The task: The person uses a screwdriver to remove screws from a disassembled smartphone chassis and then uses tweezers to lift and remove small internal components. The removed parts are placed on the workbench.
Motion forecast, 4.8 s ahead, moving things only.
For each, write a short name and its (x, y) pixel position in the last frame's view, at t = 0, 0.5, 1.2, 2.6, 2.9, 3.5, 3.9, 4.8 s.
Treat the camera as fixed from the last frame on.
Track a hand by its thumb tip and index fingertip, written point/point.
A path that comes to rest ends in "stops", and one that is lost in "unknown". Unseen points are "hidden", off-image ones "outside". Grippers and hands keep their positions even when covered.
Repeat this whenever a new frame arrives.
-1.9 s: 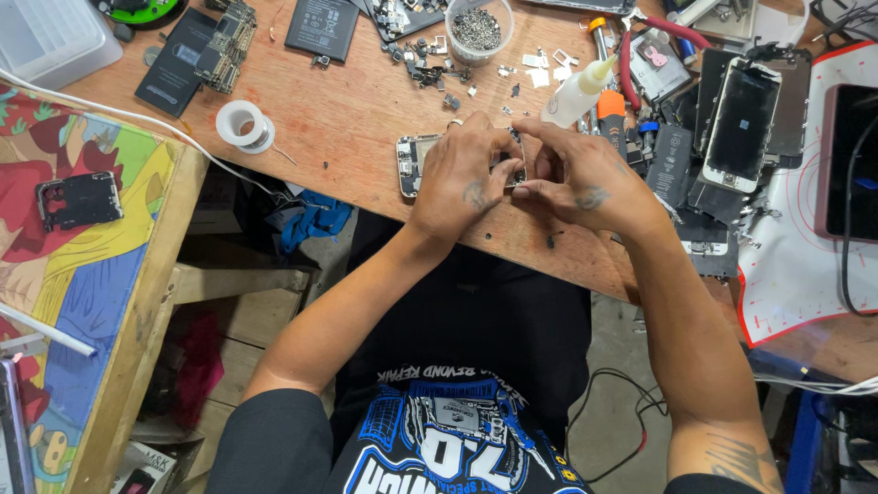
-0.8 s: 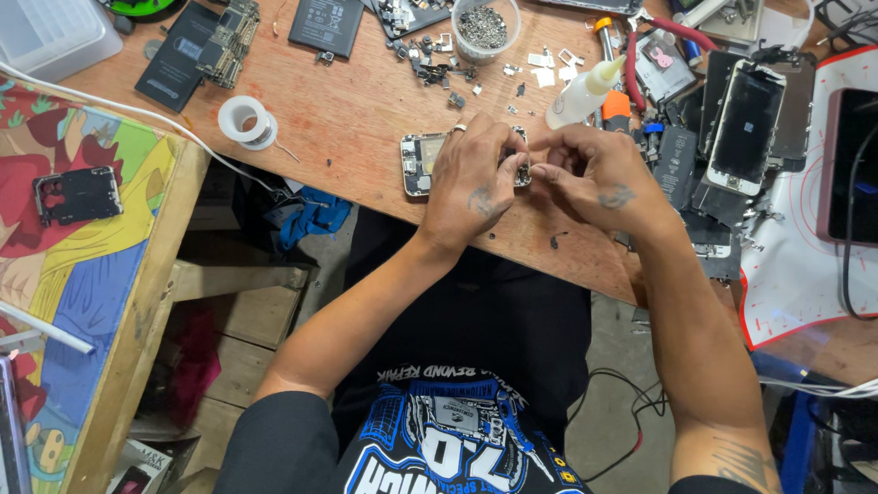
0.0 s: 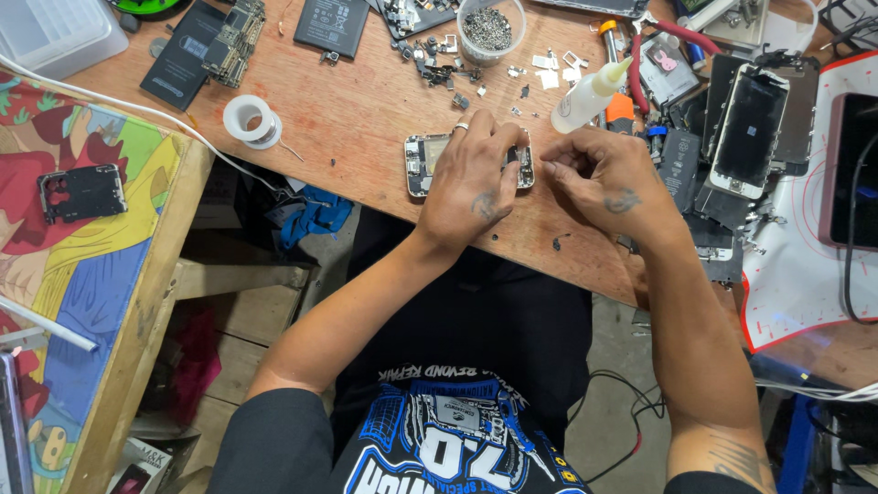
clear squeeze bottle with yellow nozzle: (586, 96) (585, 94) (607, 102) (614, 94) (595, 91) (582, 105) stops
right hand: (547, 168)/(551, 158) (553, 117)/(587, 85) (637, 98)/(597, 88) (591, 103)/(613, 73) (564, 121)/(608, 64) (545, 139)/(598, 83) (573, 146)/(611, 135) (613, 138)/(621, 125)

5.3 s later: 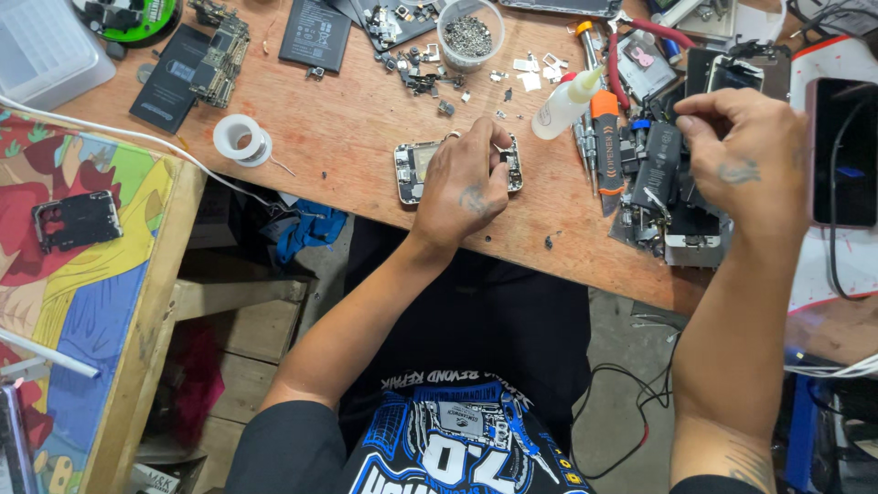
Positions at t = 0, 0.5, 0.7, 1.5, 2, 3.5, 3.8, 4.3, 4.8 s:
metal tweezers: hidden hidden hidden (698, 53) (601, 168) (587, 168) (587, 164) (571, 159) (586, 148)
right hand: (690, 124)/(688, 109) (608, 86)/(602, 79) (597, 80)/(600, 70) outside/(715, 4) (566, 171)/(554, 158) (550, 167)/(562, 168) (553, 166)/(565, 167) (543, 166)/(555, 165) (551, 158)/(566, 155)

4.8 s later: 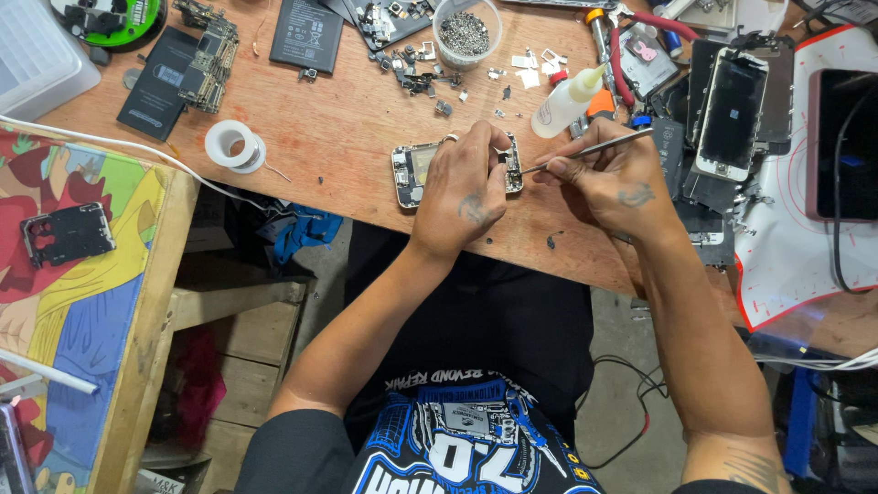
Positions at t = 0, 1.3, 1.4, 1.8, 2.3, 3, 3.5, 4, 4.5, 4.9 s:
metal tweezers: (587, 151) (584, 153) (581, 155) (576, 156) (573, 138) (582, 137) (581, 136) (579, 133) (582, 136) (601, 134)
right hand: (551, 161)/(567, 158) (545, 164)/(558, 163) (542, 166)/(557, 165) (540, 164)/(555, 163) (540, 157)/(552, 156) (549, 150)/(553, 152) (554, 148)/(553, 147) (554, 144)/(553, 144) (555, 146)/(558, 145) (566, 143)/(576, 134)

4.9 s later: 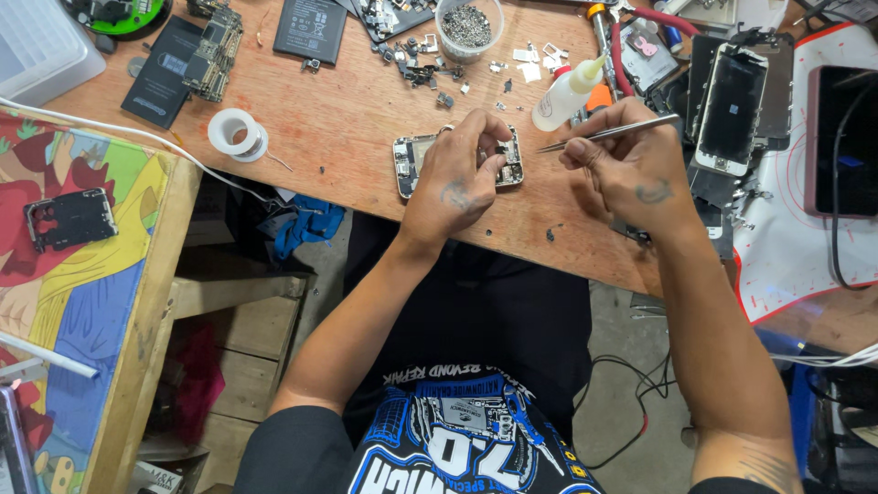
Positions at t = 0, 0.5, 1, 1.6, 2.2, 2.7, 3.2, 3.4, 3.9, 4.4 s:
open smartphone chassis: (458, 162) (461, 163) (461, 164) (462, 167) (476, 167) (465, 157) (481, 142) stops
metal tweezers: (608, 133) (605, 142) (592, 169) (566, 190) (569, 195) (571, 200) (598, 207) stops
precision screwdriver with red cap: hidden hidden hidden (582, 131) (582, 131) (582, 131) (582, 131) (582, 131) (585, 118) (679, 68)
left hand: (503, 159)/(502, 141) (502, 152)/(503, 139) (501, 146)/(502, 131) (472, 210)/(453, 135) (468, 202)/(474, 140) (443, 160)/(426, 116) (462, 136)/(458, 133) (461, 143)/(455, 139) stops
right hand: (572, 142)/(583, 133) (578, 148)/(585, 143) (592, 168)/(576, 158) (581, 181)/(570, 165) (544, 167)/(551, 128) (563, 169)/(565, 151) (599, 125)/(607, 114) (590, 121)/(611, 106) (566, 129)/(591, 132) (647, 100)/(683, 69)

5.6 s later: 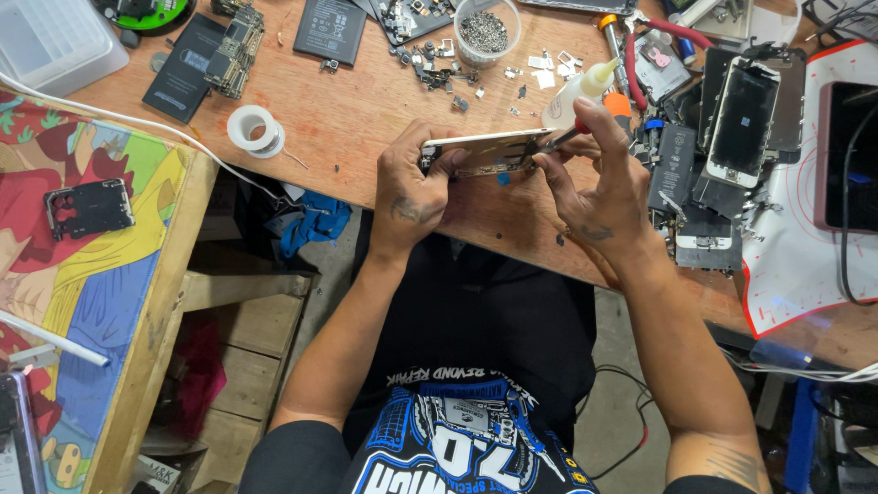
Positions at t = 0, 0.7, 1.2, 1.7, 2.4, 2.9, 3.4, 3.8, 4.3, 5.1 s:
right hand: (538, 157)/(584, 104) (531, 152)/(573, 96) (531, 148)/(576, 89) (532, 138)/(565, 91) (530, 140)/(552, 95) (541, 140)/(565, 92) (553, 134)/(573, 89) (539, 151)/(567, 104) (547, 141)/(581, 93) (552, 151)/(586, 100)

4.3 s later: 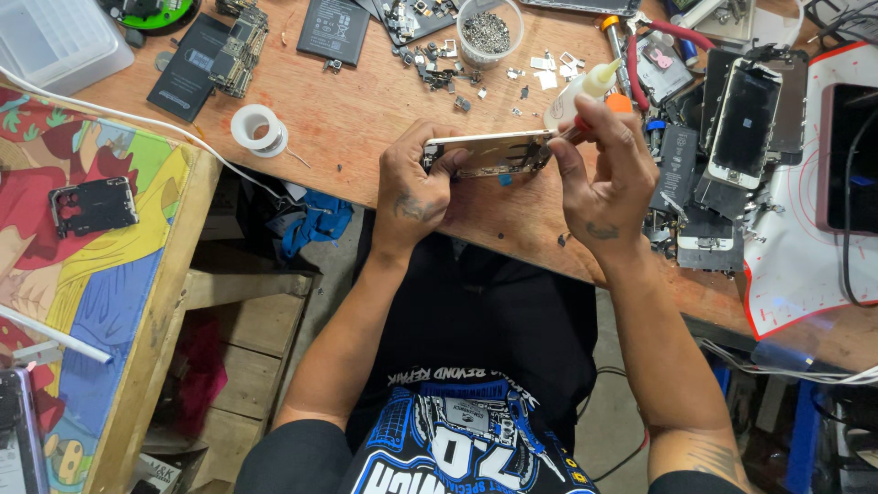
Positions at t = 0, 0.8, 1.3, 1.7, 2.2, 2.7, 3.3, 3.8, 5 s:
precision screwdriver with red cap: (567, 132) (570, 137) (578, 139) (565, 140) (559, 140) (560, 140) (535, 136) (532, 141) (541, 145)
left hand: (469, 149)/(463, 146) (466, 147)/(460, 141) (466, 143)/(461, 120) (468, 146)/(465, 128) stops
right hand: (548, 139)/(581, 91) (552, 149)/(586, 98) (561, 145)/(604, 97) (545, 150)/(584, 99) (540, 153)/(572, 104) (539, 154)/(573, 102) (516, 147)/(537, 101) (517, 150)/(531, 107) (518, 150)/(542, 106)

